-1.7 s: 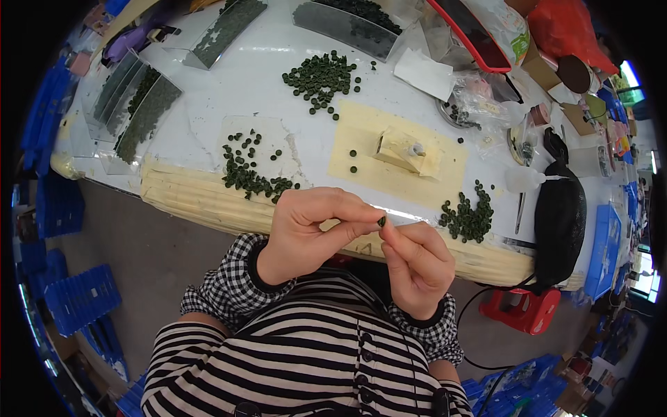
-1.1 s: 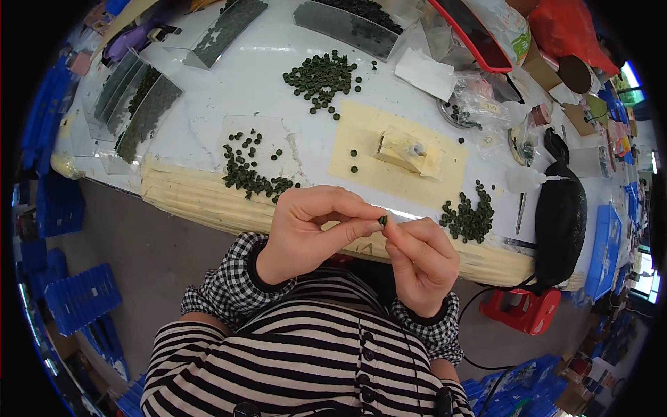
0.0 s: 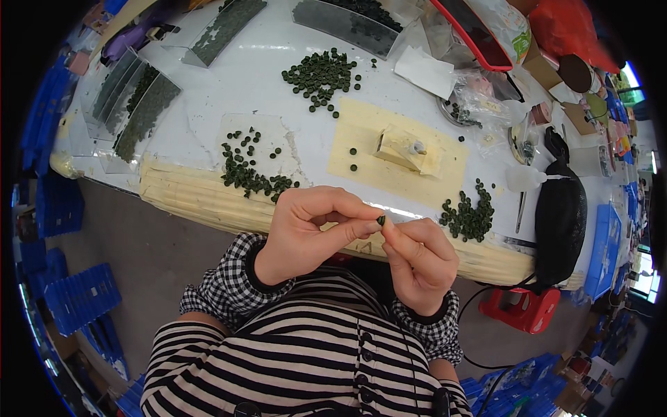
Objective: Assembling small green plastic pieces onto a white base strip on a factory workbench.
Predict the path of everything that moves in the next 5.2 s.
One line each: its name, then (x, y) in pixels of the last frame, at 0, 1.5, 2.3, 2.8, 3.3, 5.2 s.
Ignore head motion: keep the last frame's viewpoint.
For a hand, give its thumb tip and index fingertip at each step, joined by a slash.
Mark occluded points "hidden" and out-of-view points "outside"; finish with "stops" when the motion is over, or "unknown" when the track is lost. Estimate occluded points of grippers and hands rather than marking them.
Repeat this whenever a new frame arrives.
small green round plastic piece: (380, 220) (370, 203) (365, 199) (362, 198) (368, 207) (373, 221)
thin metal needle: hidden (404, 203) (438, 156) hidden hidden hidden
left hand: (366, 229)/(376, 214) (355, 203)/(373, 196) (355, 208)/(364, 190) (353, 209)/(357, 192) (356, 216)/(364, 199) (364, 228)/(370, 208)
right hand: (383, 241)/(382, 221) (413, 200)/(420, 194) (449, 159)/(458, 157) (425, 172)/(435, 152) (372, 229)/(373, 204) unknown

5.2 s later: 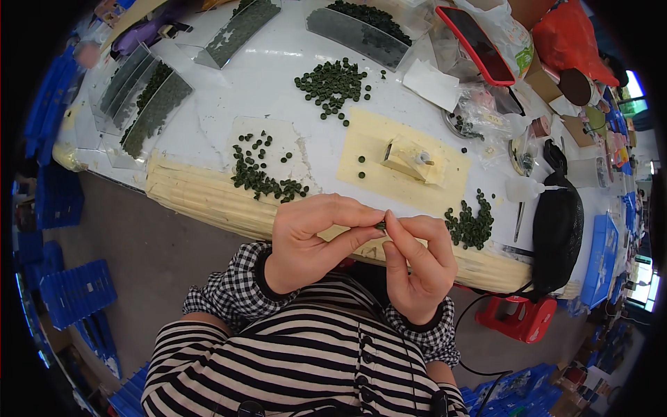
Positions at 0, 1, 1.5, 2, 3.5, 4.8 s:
small green round plastic piece: (381, 225) (381, 227) (381, 227) (366, 199) (354, 181) (354, 181)
left hand: (371, 232)/(378, 213) (368, 232)/(379, 219) (367, 232)/(376, 221) (358, 209)/(362, 196) (370, 327)/(408, 307) (231, 409)/outside

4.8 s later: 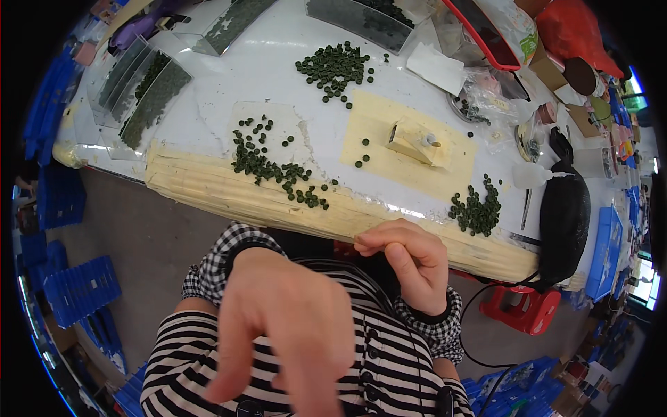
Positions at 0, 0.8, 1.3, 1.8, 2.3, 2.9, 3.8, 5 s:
small green round plastic piece: (359, 164) (359, 164) (359, 164) (359, 164) (364, 163) (366, 187) (371, 191) (375, 184)
left hand: (227, 406)/outside outside/(165, 395) outside (356, 176)/(354, 158) (360, 174)/(361, 156) (353, 193)/(372, 176) (364, 200)/(378, 170) (368, 200)/(371, 178)
right hand: (386, 246)/(366, 238) (404, 237)/(385, 232) (405, 235)/(387, 230) (415, 231)/(398, 225) (414, 230)/(398, 223) (414, 229)/(397, 224) (419, 229)/(405, 223) (430, 222)/(415, 216)

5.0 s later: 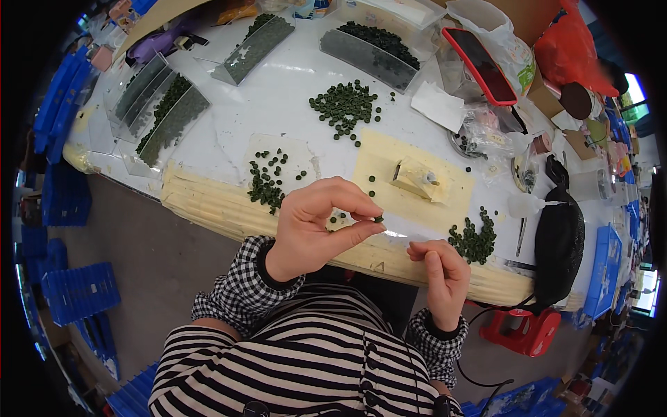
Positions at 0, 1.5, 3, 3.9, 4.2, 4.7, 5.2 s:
small green round plastic piece: (378, 219) (382, 223) (383, 228) (382, 245) (382, 248) (392, 248) (394, 242)
left hand: (372, 232)/(375, 214) (374, 227)/(377, 218) (372, 239)/(384, 221) (374, 247)/(380, 238) (373, 248)/(380, 240) (378, 252)/(393, 241) (384, 250)/(397, 232)

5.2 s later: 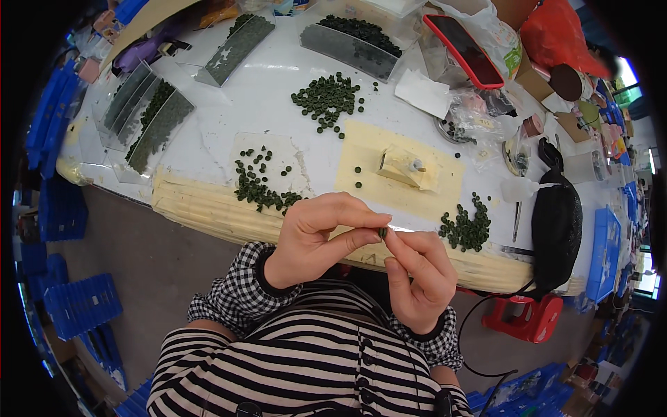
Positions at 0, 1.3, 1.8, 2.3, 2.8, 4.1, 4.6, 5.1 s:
small green round plastic piece: (382, 232) (380, 265) (386, 255) (385, 252) (384, 247) hidden (350, 178) (350, 178)
small green round plastic piece: hidden (331, 208) (331, 208) (331, 208) (331, 208) (331, 208) (331, 208) (353, 219)
left hand: (373, 241)/(384, 221) (371, 280)/(388, 253) (374, 270)/(386, 245) (371, 245)/(384, 245) (370, 240)/(381, 244) (339, 191)/(342, 184) (322, 209)/(321, 198) (327, 208)/(330, 201)
right hand: (382, 257)/(386, 232) (380, 265)/(387, 261) (379, 258)/(395, 252) (376, 255)/(396, 248) (378, 252)/(394, 246) (449, 230)/(455, 227) (434, 232)/(438, 225) (434, 226)/(439, 223)

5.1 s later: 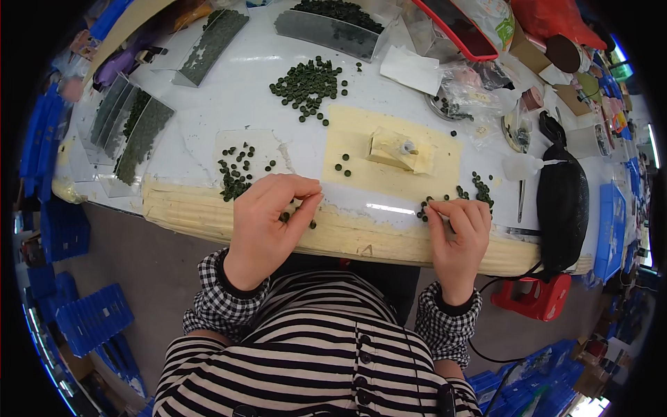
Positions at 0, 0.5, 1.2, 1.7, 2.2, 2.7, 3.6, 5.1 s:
small green round plastic piece: (344, 211) (369, 221) (374, 212) (386, 219) (384, 217) stops
small green plastic cap: hidden hidden (401, 215) (394, 215) (389, 214) stops
left hand: (316, 201)/(318, 193) (360, 227)/(370, 213) (364, 222)/(373, 204) (374, 229)/(380, 206) (371, 226)/(378, 206) (372, 227)/(378, 209) (367, 218)/(377, 205) (369, 222)/(378, 206)
right hand: (434, 211)/(438, 208) (439, 206)/(445, 201) (405, 221)/(400, 211) (400, 214)/(397, 214) (390, 223)/(391, 215) (387, 225)/(392, 214) (386, 230)/(391, 212) (385, 232)/(388, 209)

